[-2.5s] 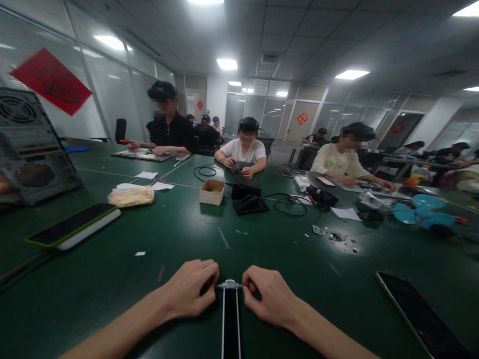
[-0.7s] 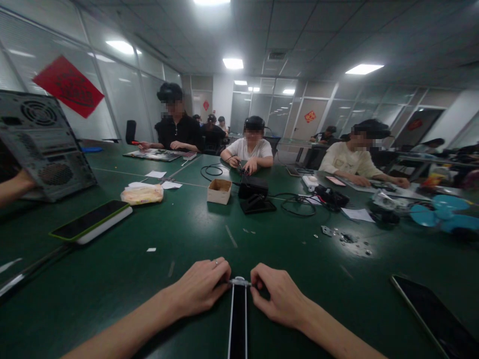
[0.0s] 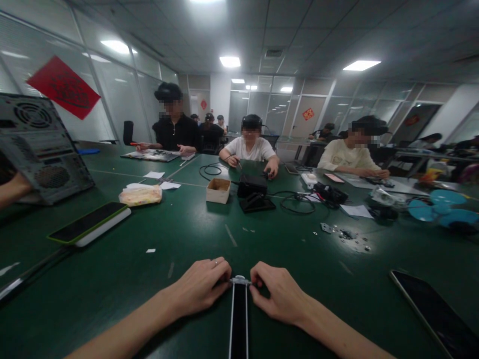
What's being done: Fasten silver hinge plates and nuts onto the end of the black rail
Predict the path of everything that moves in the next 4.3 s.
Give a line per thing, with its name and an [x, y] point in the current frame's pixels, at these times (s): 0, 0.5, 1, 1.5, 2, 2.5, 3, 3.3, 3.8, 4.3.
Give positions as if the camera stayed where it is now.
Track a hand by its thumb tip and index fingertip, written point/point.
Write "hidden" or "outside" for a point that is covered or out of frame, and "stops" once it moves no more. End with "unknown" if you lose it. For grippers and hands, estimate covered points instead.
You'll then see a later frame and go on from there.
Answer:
pile of silver hinge plates, nuts and washers: [343, 235] [343, 235] [343, 235] [343, 235] [342, 234] [321, 228] [292, 258] [291, 270] stops
right hand: [255, 289]/[252, 286] [254, 288]/[252, 287] [254, 289]/[253, 287] [257, 279]/[261, 281] [341, 224]/[358, 227] [309, 224]/[312, 218] [287, 262]/[281, 244] [303, 247]/[303, 233] [301, 241]/[304, 229] [305, 253]/[291, 247]

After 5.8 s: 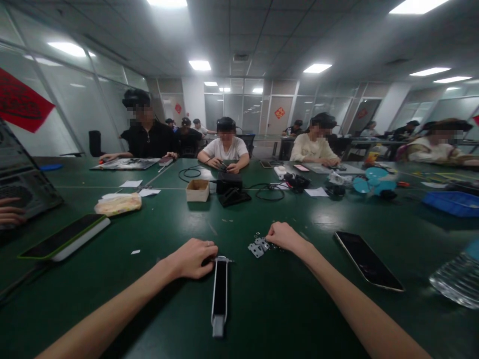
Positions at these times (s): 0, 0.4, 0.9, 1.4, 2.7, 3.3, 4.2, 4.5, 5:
black rail with silver edges: [220, 290] [227, 295] stops
left hand: [211, 262]/[211, 264] [214, 264]/[213, 266] [215, 264]/[210, 270] stops
right hand: [268, 238]/[269, 242] [273, 241]/[275, 241] [240, 256]/[234, 256] [236, 259]/[231, 262] [234, 259]/[232, 262] [231, 262]/[229, 263] [232, 265]/[228, 262] stops

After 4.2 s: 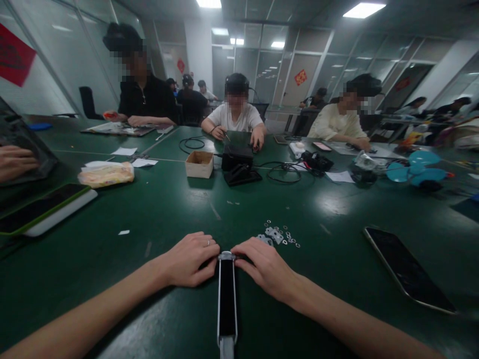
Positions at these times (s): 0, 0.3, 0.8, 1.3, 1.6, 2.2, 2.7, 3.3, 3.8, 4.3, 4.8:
black rail with silver edges: [227, 299] [227, 297] [225, 296] [228, 290] [228, 289] [228, 288] [228, 289] [227, 296] [227, 296] [227, 296] [229, 293]
left hand: [215, 260]/[212, 267] [214, 260]/[211, 266] [214, 259]/[211, 265] [215, 256]/[213, 263] [215, 255]/[215, 262] [217, 252]/[210, 258] [217, 253]/[210, 258] [232, 281]/[230, 276] [234, 277]/[228, 282] [227, 263]/[230, 265] [212, 250]/[215, 251]
right hand: [236, 261]/[231, 256] [236, 262]/[231, 256] [237, 261]/[232, 255] [240, 257]/[236, 250] [283, 222]/[277, 220] [289, 225]/[287, 227] [288, 220]/[288, 225] [244, 270]/[238, 276] [239, 276]/[234, 283] [237, 271]/[229, 270] [247, 252]/[240, 251]

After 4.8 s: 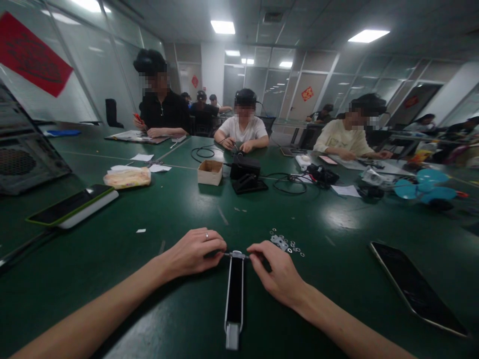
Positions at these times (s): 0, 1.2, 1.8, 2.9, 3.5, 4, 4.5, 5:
right hand: [254, 255]/[248, 254] [254, 258]/[248, 254] [253, 258]/[247, 256] [247, 259]/[244, 255] [289, 233]/[281, 231] [286, 234]/[284, 236] [289, 237]/[288, 238] [290, 237]/[292, 240]

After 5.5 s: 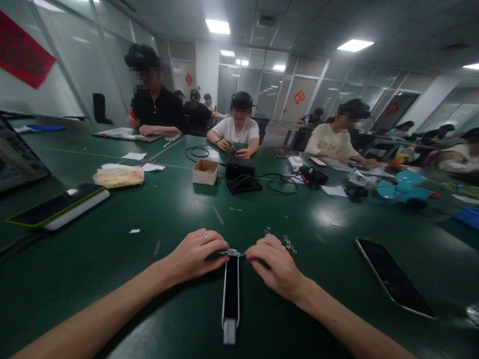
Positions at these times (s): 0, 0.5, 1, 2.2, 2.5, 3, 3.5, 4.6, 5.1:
left hand: [226, 255]/[227, 250] [236, 273]/[238, 276] [232, 269]/[236, 272] [215, 256]/[219, 253] [217, 256]/[219, 254] [218, 255]/[221, 254] stops
right hand: [253, 257]/[247, 260] [247, 272]/[243, 280] [239, 274]/[240, 270] [248, 257]/[245, 256] [248, 257]/[246, 257] [249, 257]/[246, 258] [265, 241]/[260, 236] [271, 233]/[269, 234] [249, 255]/[246, 258]

